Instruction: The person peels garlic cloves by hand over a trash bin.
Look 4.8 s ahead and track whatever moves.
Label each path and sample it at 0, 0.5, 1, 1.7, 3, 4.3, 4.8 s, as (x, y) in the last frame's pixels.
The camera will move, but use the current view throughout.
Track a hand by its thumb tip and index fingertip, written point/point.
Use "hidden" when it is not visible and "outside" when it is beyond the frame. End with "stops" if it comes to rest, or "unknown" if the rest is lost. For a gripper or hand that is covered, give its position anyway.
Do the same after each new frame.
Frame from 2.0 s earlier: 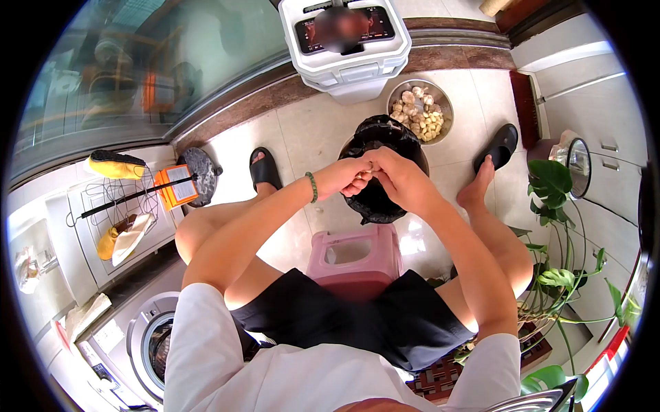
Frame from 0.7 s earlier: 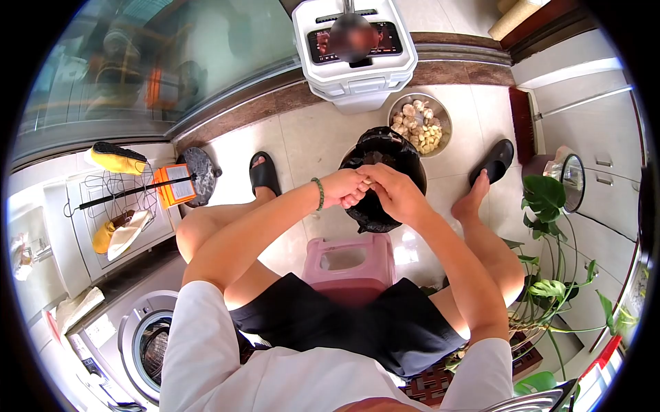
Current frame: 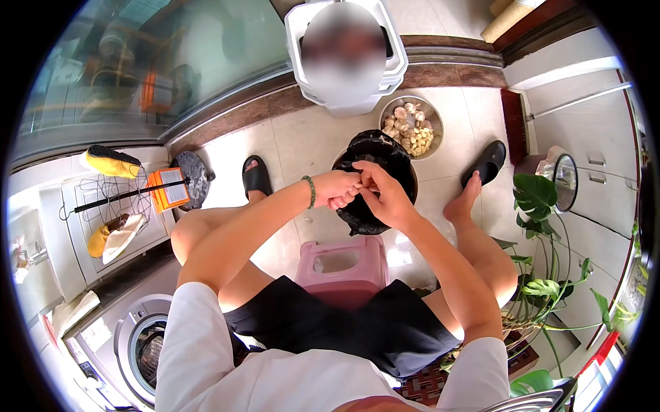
garlic clove: (359, 185) (359, 185) (362, 181) (362, 176) (363, 167) (363, 164) (372, 168)
left hand: (364, 183)/(348, 188) (362, 186)/(348, 187) (365, 182)/(347, 184) (366, 171)/(356, 183) (365, 156)/(354, 177) (363, 152)/(354, 177) (370, 159)/(361, 185)
right hand: (365, 192)/(355, 169) (367, 190)/(352, 168) (369, 188)/(362, 168) (370, 184)/(357, 159) (373, 173)/(371, 156) (375, 166)/(371, 153) (376, 169)/(375, 156)

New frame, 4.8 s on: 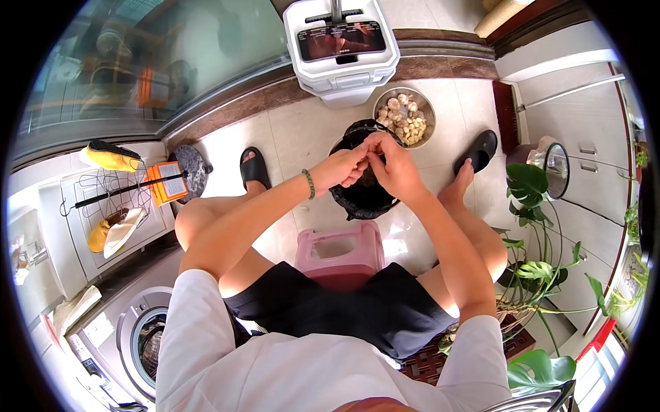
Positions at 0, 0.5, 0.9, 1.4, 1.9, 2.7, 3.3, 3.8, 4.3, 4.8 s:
garlic clove: (367, 152) (349, 156) (349, 150) (361, 160) (361, 162) (354, 149) (364, 158) (366, 164) (364, 146) (367, 148)
left hand: (365, 145)/(357, 169) (348, 128)/(351, 157) (344, 134)/(338, 169) (359, 150)/(346, 177) (361, 159)/(350, 180) (360, 147)/(355, 164) (363, 144)/(349, 171) (369, 149)/(349, 169) (368, 151)/(368, 158) (364, 152)/(369, 147)
right hand: (371, 154)/(370, 142) (363, 168)/(363, 155) (367, 163)/(363, 154) (363, 155)/(361, 154) (362, 156)/(363, 158) (380, 160)/(377, 158) (375, 162)/(373, 155) (375, 166)/(375, 160) (374, 155)/(373, 150) (377, 154)/(378, 150)

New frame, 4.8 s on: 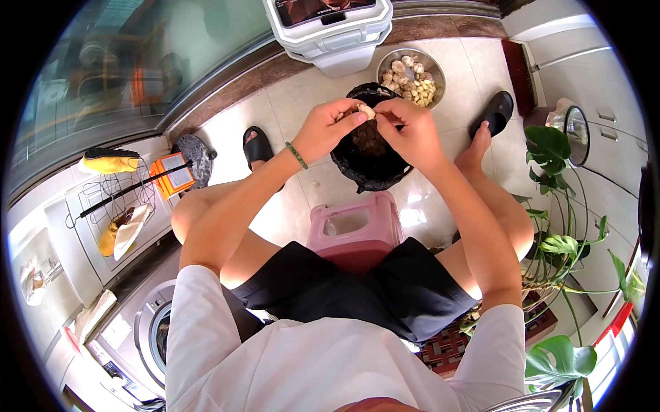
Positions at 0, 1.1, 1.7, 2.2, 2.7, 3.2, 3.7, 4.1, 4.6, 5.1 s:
garlic clove: (366, 111) (365, 119) (357, 111) (361, 113) (361, 118) (360, 125) (354, 117) (362, 114) (365, 118) (365, 111)
left hand: (363, 116)/(369, 110) (360, 119)/(368, 125) (354, 112)/(367, 119) (358, 114)/(368, 122) (356, 117)/(357, 132) (359, 125)/(364, 140) (355, 116)/(370, 127) (361, 111)/(358, 128) (362, 113)/(359, 128) (363, 112)/(366, 122)
right hand: (379, 117)/(379, 112) (374, 123)/(377, 125) (381, 124)/(383, 123) (371, 122)/(371, 118) (371, 129)/(371, 125) (371, 130)/(378, 127) (382, 122)/(383, 117) (373, 124)/(374, 121) (376, 127)/(377, 122) (375, 122)/(380, 116)

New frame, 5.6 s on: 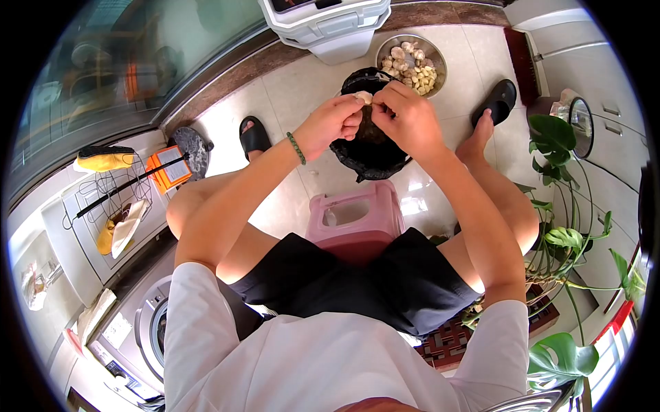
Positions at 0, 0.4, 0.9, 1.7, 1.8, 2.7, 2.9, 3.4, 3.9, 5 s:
garlic clove: (363, 98) (363, 104) (362, 112) (360, 107) (360, 107) (360, 111) (364, 112) (366, 117) (363, 109) (358, 109)
left hand: (362, 100)/(360, 113) (362, 106)/(368, 116) (359, 110)/(363, 123) (357, 92)/(354, 119) (357, 92)/(352, 118) (357, 103)/(352, 124) (363, 104)/(362, 129) (363, 108)/(358, 134) (362, 98)/(366, 120) (353, 95)/(365, 121)
right hand: (381, 107)/(381, 102) (378, 112)/(382, 108) (377, 113)/(385, 111) (369, 108)/(369, 103) (371, 107)/(373, 103) (380, 115)/(379, 109) (375, 120)/(377, 113) (376, 118)/(377, 112) (364, 117)/(363, 97) (362, 120)/(367, 111)

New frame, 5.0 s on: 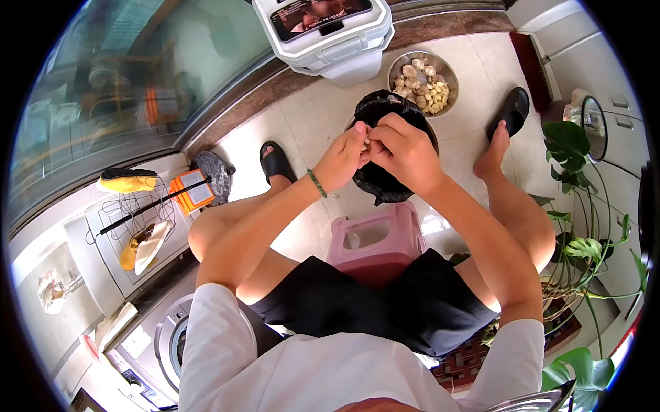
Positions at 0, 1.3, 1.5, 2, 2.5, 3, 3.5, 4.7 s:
left hand: (362, 123)/(376, 148) (372, 134)/(377, 151) (372, 138)/(373, 158) (365, 128)/(372, 147) (372, 141)/(370, 148) (370, 143)/(363, 145) (360, 125)/(364, 147) (371, 148)/(361, 163)
right hand: (372, 147)/(376, 138) (383, 132)/(383, 129) (379, 136)/(379, 136) (384, 135)/(382, 128) (384, 130)/(384, 129) (380, 134)/(385, 133) (381, 136)/(383, 131) (388, 136)/(392, 133)

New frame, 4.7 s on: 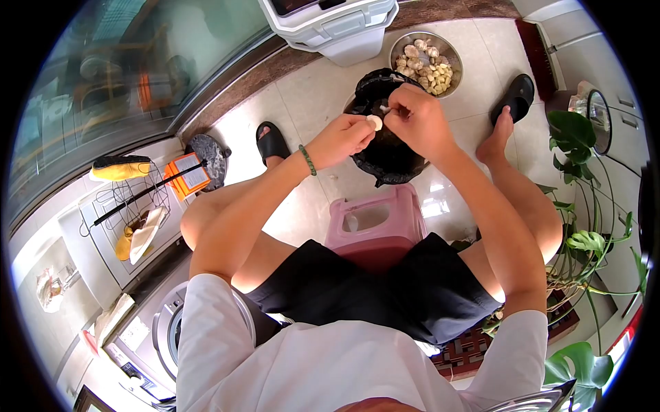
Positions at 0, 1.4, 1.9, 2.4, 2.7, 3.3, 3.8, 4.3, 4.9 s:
garlic clove: (374, 123) (370, 109) (367, 113) (368, 125) (369, 129) (367, 119) (366, 114) (375, 100) (379, 123)
left hand: (373, 126)/(363, 142) (370, 112)/(365, 134) (366, 102)/(359, 131) (368, 115)/(350, 136) (370, 134)/(359, 144) (367, 124)/(365, 125) (364, 123)/(361, 116) (368, 105)/(378, 107) (375, 117)/(388, 128)
right hand: (392, 114)/(396, 111) (383, 115)/(386, 110) (379, 116)/(384, 111) (386, 112)/(390, 108) (383, 120)/(387, 116) (394, 114)/(392, 109) (389, 110)/(380, 104) (378, 108)/(386, 106) (373, 104)/(389, 121)

